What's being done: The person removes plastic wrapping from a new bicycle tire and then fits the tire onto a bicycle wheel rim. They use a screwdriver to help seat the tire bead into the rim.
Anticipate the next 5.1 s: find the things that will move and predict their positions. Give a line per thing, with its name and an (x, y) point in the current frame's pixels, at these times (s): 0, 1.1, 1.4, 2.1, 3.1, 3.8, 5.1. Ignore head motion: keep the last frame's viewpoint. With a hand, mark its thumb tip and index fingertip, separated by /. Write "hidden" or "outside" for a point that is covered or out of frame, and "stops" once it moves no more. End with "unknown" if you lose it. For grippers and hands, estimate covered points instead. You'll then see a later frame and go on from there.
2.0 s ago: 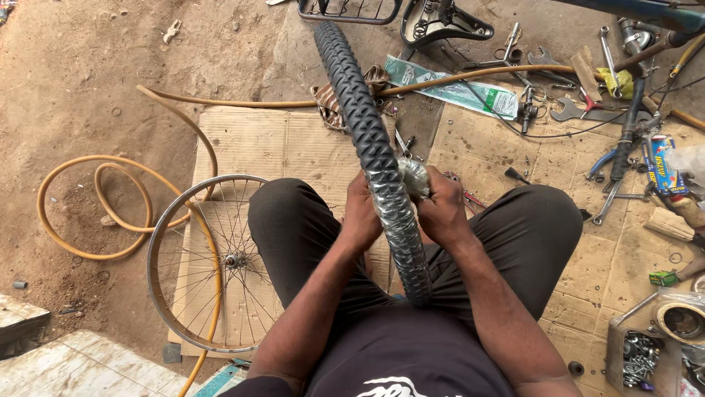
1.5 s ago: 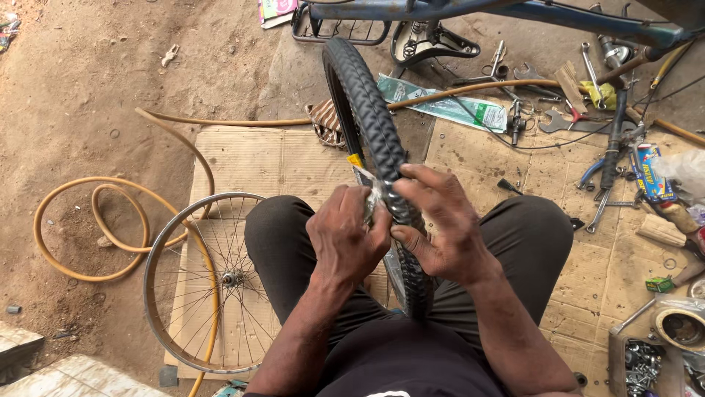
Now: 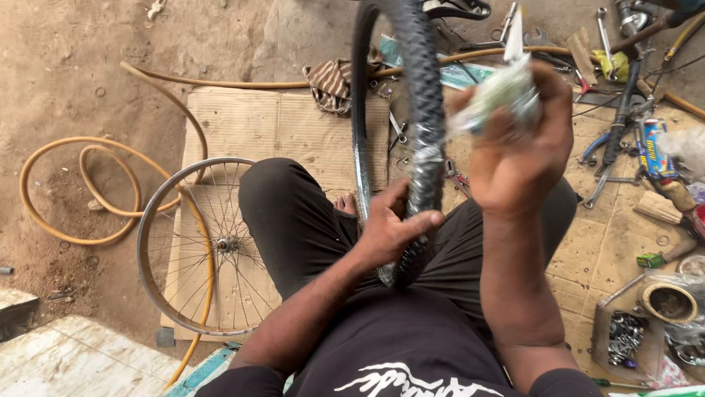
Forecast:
black knobby bicycle tire: (424, 138) (416, 143) (401, 142) (415, 131) (418, 141) (426, 141) (467, 142)
wad of clear plastic wrapping: (502, 99) (398, 148) (386, 156) (363, 146) (390, 155) (391, 154) (402, 174)
left hand: (439, 217)/(434, 183) (413, 165)/(399, 119) (409, 161)/(393, 146) (337, 125)/(366, 127) (402, 141)/(419, 120) (424, 162)/(399, 125) (411, 168)/(416, 138)
right hand: (503, 111)/(526, 76) (437, 140)/(414, 142) (441, 156)/(439, 121) (410, 184)/(438, 128) (490, 140)/(483, 141) (445, 191)/(450, 161) (407, 180)/(405, 179)

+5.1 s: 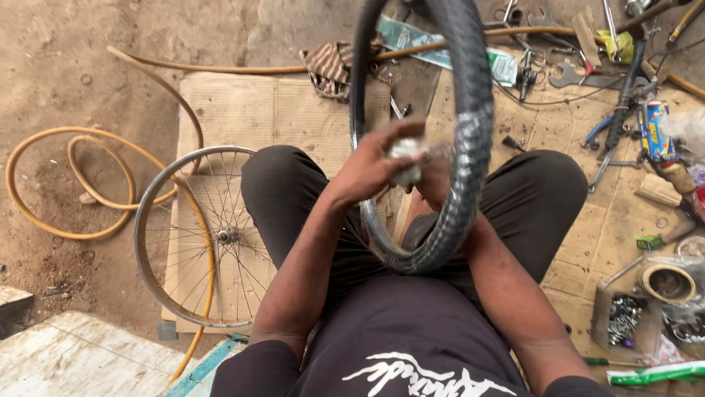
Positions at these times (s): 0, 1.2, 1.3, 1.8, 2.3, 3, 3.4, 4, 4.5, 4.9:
black knobby bicycle tire: (471, 127) (468, 133) (468, 133) (463, 124) (427, 123) (447, 117) (414, 124) (500, 126) (440, 121) (439, 120)
wad of clear plastic wrapping: (407, 161) (458, 150) (461, 151) (614, 99) (391, 169) (464, 158) (517, 69) (389, 130) (529, 153) (446, 168)
left hand: (418, 154)/(422, 124) (453, 139)/(444, 99) (430, 144)/(431, 102) (472, 212)/(457, 176) (396, 182)/(383, 147) (420, 202)/(385, 135) (416, 182)/(416, 167) (391, 132)/(387, 88) (384, 123)/(400, 99) (403, 153)/(386, 128)
right hand: (410, 167)/(408, 166) (455, 169)/(468, 141) (472, 160)/(481, 148) (605, 121)/(624, 107) (399, 196)/(398, 179) (499, 167)/(509, 153) (533, 87)/(538, 83) (527, 119)/(501, 119) (529, 179)/(539, 127) (449, 156)/(450, 128)

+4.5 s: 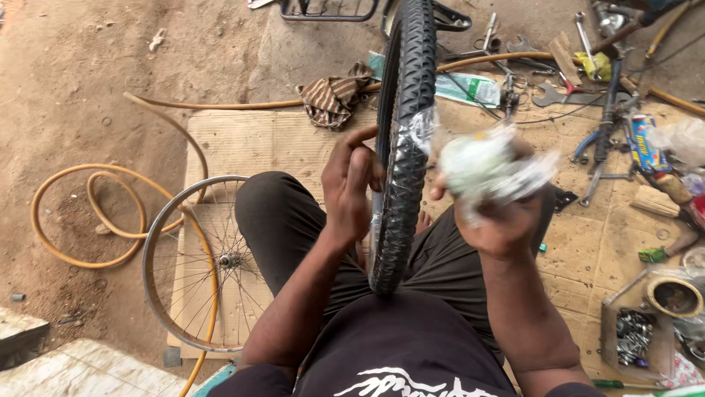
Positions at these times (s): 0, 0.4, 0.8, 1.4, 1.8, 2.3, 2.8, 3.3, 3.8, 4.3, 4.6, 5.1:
black knobby bicycle tire: (408, 143) (417, 142) (463, 149) (402, 140) (429, 150) (459, 150) (421, 137) (458, 149) (420, 139) (447, 150) (429, 152) (403, 153)
wad of clear plastic wrapping: (485, 168) (416, 186) (365, 199) (448, 190) (398, 138) (382, 161) (453, 171) (388, 163) (445, 181) (379, 163) (369, 160) (392, 152)
left hand: (359, 147)/(375, 125) (388, 174)/(373, 152) (356, 194)/(373, 164) (420, 234)/(377, 182) (422, 193)/(400, 144) (384, 167)/(385, 154) (410, 193)/(421, 158) (385, 168)/(381, 152) (426, 224)/(419, 179) (394, 188)/(367, 150) (384, 182)/(378, 160) (360, 164)/(369, 154)
right hand: (486, 191)/(493, 144) (435, 176)/(433, 149) (508, 153)/(485, 154) (449, 204)/(470, 176) (417, 145)/(419, 127) (413, 168)/(413, 157) (429, 199)/(458, 164) (394, 189)/(408, 153) (437, 216)/(466, 171) (395, 189)/(392, 149) (386, 185)/(380, 157) (414, 195)/(382, 192)

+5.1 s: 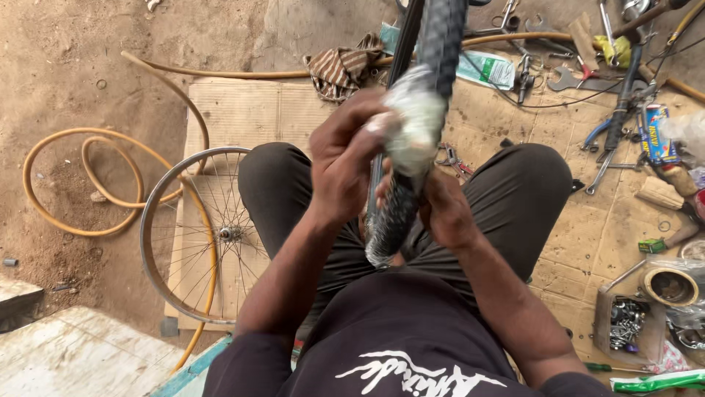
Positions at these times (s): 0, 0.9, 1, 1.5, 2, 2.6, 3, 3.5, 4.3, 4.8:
black knobby bicycle tire: (421, 127) (424, 121) (440, 123) (498, 136) (544, 138) (447, 121) (411, 122) (405, 126) (410, 119) (403, 126)
wad of clear plastic wrapping: (412, 124) (397, 147) (391, 153) (374, 173) (346, 176) (427, 104) (443, 168) (577, 77) (457, 75) (372, 147)
left hand: (378, 135)/(387, 124) (382, 149)/(379, 133) (396, 159)/(382, 131) (389, 170)/(381, 175) (317, 139)/(341, 152) (390, 127)/(393, 126) (410, 201)/(380, 141) (407, 142)/(401, 108) (384, 160)/(411, 156) (387, 153)/(376, 125)
right hand: (429, 171)/(394, 168) (405, 150)/(411, 131) (387, 167)/(394, 133) (377, 189)/(375, 156) (659, 182)/(620, 125) (435, 159)/(454, 128) (430, 189)/(458, 156) (568, 119)/(572, 73) (447, 110)/(478, 71) (399, 163)/(402, 152)

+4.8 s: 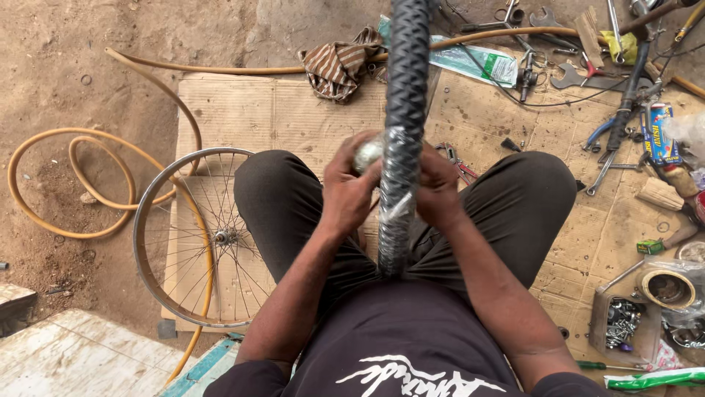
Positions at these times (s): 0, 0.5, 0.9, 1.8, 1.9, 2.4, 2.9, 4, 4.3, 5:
black knobby bicycle tire: (403, 132) (361, 133) (363, 133) (411, 132) (415, 134) (424, 133) (364, 129) (370, 121) (385, 123) (375, 133)
wad of clear plastic wrapping: (371, 154) (422, 180) (360, 177) (390, 127) (389, 129) (383, 147) (406, 143) (384, 126) (389, 133) (398, 145)
left hand: (387, 161)/(375, 131) (424, 231)/(403, 163) (362, 165)/(355, 136) (392, 126)/(393, 107) (392, 126)/(392, 107) (393, 148)/(393, 108) (406, 134)/(400, 126) (402, 154)/(392, 132) (388, 144)/(377, 142) (405, 150)/(403, 157)
right hand: (399, 171)/(402, 159) (432, 196)/(435, 179) (374, 171)/(376, 148) (433, 122)/(431, 115) (467, 106)/(464, 103) (393, 143)/(383, 141) (459, 157)/(487, 106) (415, 132)/(403, 118) (412, 101)/(408, 109) (404, 136)/(390, 144)

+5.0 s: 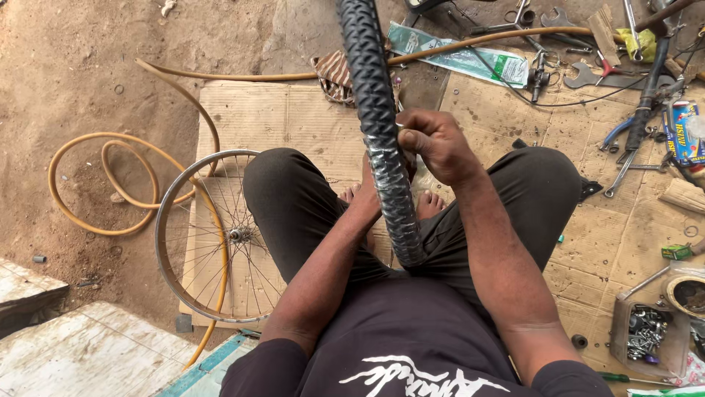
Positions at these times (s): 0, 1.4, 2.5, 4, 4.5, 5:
black knobby bicycle tire: (380, 132) (431, 122) (426, 123) (416, 128) (389, 130) (428, 130)
wad of clear plastic wrapping: (403, 143) (413, 132) (465, 105) (453, 124) (357, 148) (407, 149)
left hand: (412, 150)/(410, 157) (419, 135)/(426, 141) (371, 116)/(365, 95) (376, 146)/(372, 100) (363, 173)/(362, 161) (372, 133)/(376, 116)
right hand: (406, 133)/(393, 141) (474, 115)/(443, 87) (454, 118)/(462, 99) (428, 152)/(439, 121) (420, 161)/(441, 111) (403, 158)/(415, 120)

